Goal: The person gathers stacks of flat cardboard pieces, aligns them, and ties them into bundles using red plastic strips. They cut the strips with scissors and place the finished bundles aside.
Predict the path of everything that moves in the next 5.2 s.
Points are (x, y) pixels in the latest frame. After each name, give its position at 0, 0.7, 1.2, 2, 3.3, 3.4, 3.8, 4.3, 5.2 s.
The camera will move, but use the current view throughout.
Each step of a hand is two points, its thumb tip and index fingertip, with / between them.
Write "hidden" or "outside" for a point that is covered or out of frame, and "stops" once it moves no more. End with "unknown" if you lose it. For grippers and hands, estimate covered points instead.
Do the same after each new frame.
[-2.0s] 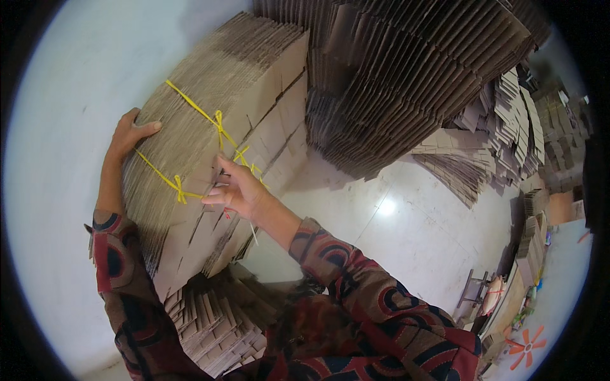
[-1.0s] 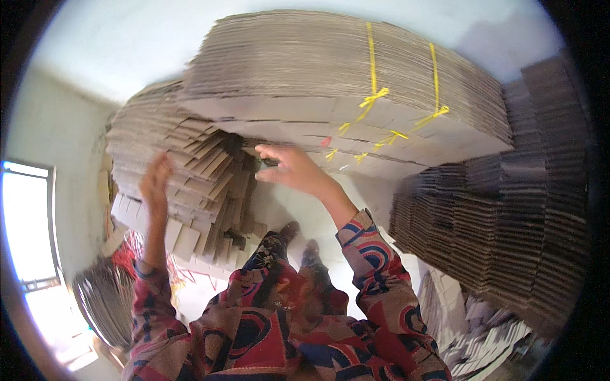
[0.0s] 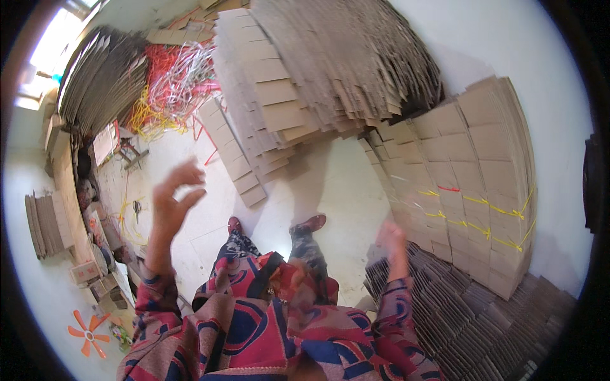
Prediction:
wide red plastic strip: (212, 152) (212, 152) (212, 152) (212, 152) (212, 152) (212, 152) (199, 140) (106, 122) (100, 123)
right hand: (385, 228)/(381, 229) (259, 209)/(262, 210) (241, 163)/(242, 165) (207, 197)/(211, 201) (134, 192)/(142, 191) (136, 189)/(145, 187) (135, 192)/(140, 193) (127, 168)/(134, 172) (101, 145)/(107, 139)

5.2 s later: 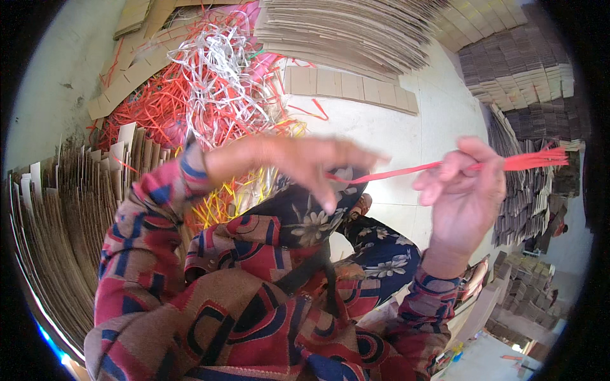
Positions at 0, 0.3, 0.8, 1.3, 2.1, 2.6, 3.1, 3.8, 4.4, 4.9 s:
wide red plastic strip: (391, 174) (391, 164) (452, 256) (424, 245) (413, 235) (412, 231) (411, 227) (413, 247) (430, 243) (437, 253)
thin red plastic strip: hidden hidden hidden hidden (262, 35) (275, 30) (311, 19) (305, 207) (377, 241) (357, 235)
left hand: (339, 203)/(370, 169) (247, 134)/(251, 130) (249, 138)/(252, 135) (253, 149)/(255, 147) (252, 25)/(253, 26) unknown
right hand: (496, 160)/(465, 140) (537, 222)/(532, 214) (485, 262)/(481, 259) (435, 250)/(427, 248) (439, 241)/(431, 237) (443, 245)/(438, 238) (441, 248)/(438, 240) (399, 245)/(385, 245) (414, 243)/(408, 239) (420, 248)/(413, 242)

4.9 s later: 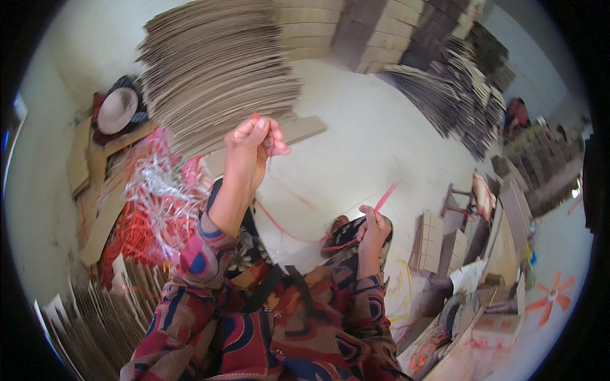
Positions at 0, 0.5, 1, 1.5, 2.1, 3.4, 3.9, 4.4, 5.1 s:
wide red plastic strip: (382, 201) (326, 194) (354, 188) (340, 188) (331, 188) (389, 142) (327, 235) (308, 215) (371, 204)
thin red plastic strip: (286, 231) (304, 232) (315, 228) (305, 231) (296, 248) (388, 161) (316, 215) (333, 172) (354, 223)
left hand: (266, 118)/(278, 126) (317, 145)/(324, 147) (321, 177)/(322, 178) (319, 170)/(326, 177) (337, 177)/(340, 174) (250, 51)/(256, 58) (308, 160)/(311, 166) (300, 131)/(302, 137) (310, 136)/(312, 141)
right hand: (366, 209)/(359, 210) (329, 201)/(321, 205) (347, 194)/(340, 197) (334, 199)/(327, 202) (333, 201)/(330, 201) (491, 237)/(489, 239) (365, 212)/(365, 218) (371, 206)/(370, 209) (451, 268)/(453, 279)

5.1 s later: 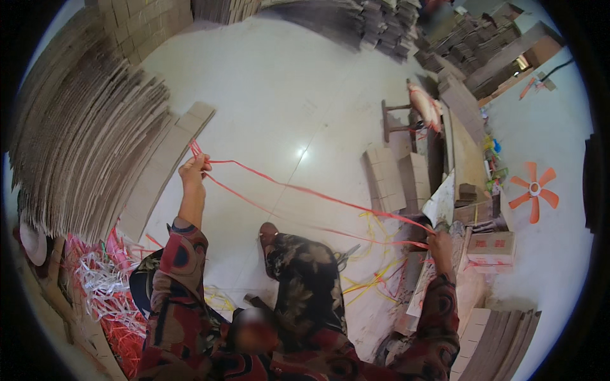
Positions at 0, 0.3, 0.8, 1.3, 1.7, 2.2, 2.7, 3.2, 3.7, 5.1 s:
wide red plastic strip: (310, 191) (262, 199) (258, 187) (265, 182) stops
thin red plastic strip: (300, 223) (266, 226) (264, 202) (270, 210) (266, 211) (273, 216) stops
thin stack of long cardboard sheets: (162, 167) (162, 167) (162, 167) (162, 167) (162, 167) (162, 167) (162, 167) (164, 172) (165, 180) (34, 91)
left hand: (199, 152)/(204, 156) (176, 171)/(181, 174) (189, 164)/(193, 166) (192, 182)/(180, 177) (205, 198)/(205, 187) (156, 201)/(155, 182) (152, 215)/(137, 200) (153, 209)/(136, 198) (159, 203)/(155, 201) (18, 183)/(22, 186)
right hand: (431, 229)/(436, 237) (362, 214)/(368, 228) (344, 194)/(354, 204) (334, 197)/(333, 183) (317, 219)/(316, 212) (294, 223)/(292, 212) (262, 241)/(259, 234) (184, 195)/(192, 188) (173, 191)/(179, 190) (38, 140)/(42, 147)

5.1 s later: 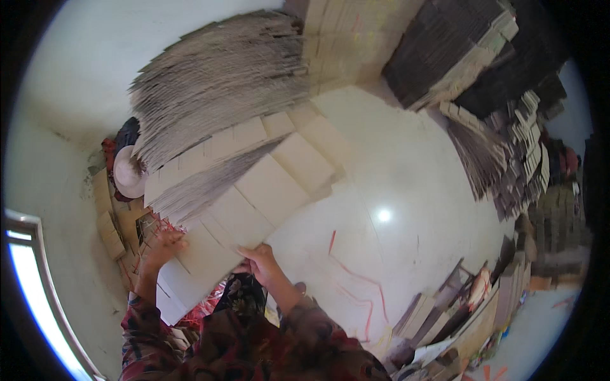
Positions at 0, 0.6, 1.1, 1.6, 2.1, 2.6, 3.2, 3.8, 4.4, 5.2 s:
thin stack of long cardboard sheets: (243, 211) (227, 131) (223, 117) (221, 123) (218, 122) (220, 122) (241, 132) (239, 138) stops
left hand: (187, 244)/(190, 242) (172, 156)/(178, 154) (179, 144)/(187, 143) (177, 150)/(180, 148) (177, 147)/(180, 147) (179, 146)/(183, 144) (202, 140)/(206, 141) (208, 147)/(209, 138) (205, 145)/(205, 140) (205, 146)/(206, 143)
right hand: (240, 247)/(238, 244) (200, 162)/(199, 163) (240, 172)/(244, 179) (239, 159)/(247, 162) (239, 154)/(245, 155) (243, 145)/(250, 145) (257, 153)/(262, 145) (255, 194)/(264, 198) (249, 197)/(254, 197) (252, 185)/(253, 189)

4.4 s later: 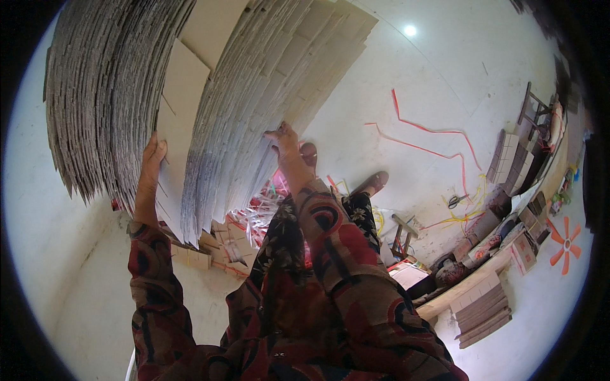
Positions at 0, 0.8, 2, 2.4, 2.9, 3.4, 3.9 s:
thin stack of long cardboard sheets: (183, 90) (183, 90) (178, 85) (163, 89) (153, 100) hidden hidden
thick stack of cardboard sheets: (234, 105) (234, 105) (235, 88) (234, 99) (243, 102) (407, 121) (531, 185)
left hand: (162, 142)/(161, 129) (164, 142)/(164, 130) (159, 143)/(165, 133) (146, 144)/(150, 141) (143, 160)/(140, 161) (135, 210)/(139, 188) (481, 158)/(462, 132)
right hand: (266, 133)/(273, 125) (258, 119)/(264, 119) (286, 110)/(275, 122) (297, 116)/(277, 116) (288, 110)/(270, 109) (348, 109)/(318, 100) (524, 189)/(519, 169)

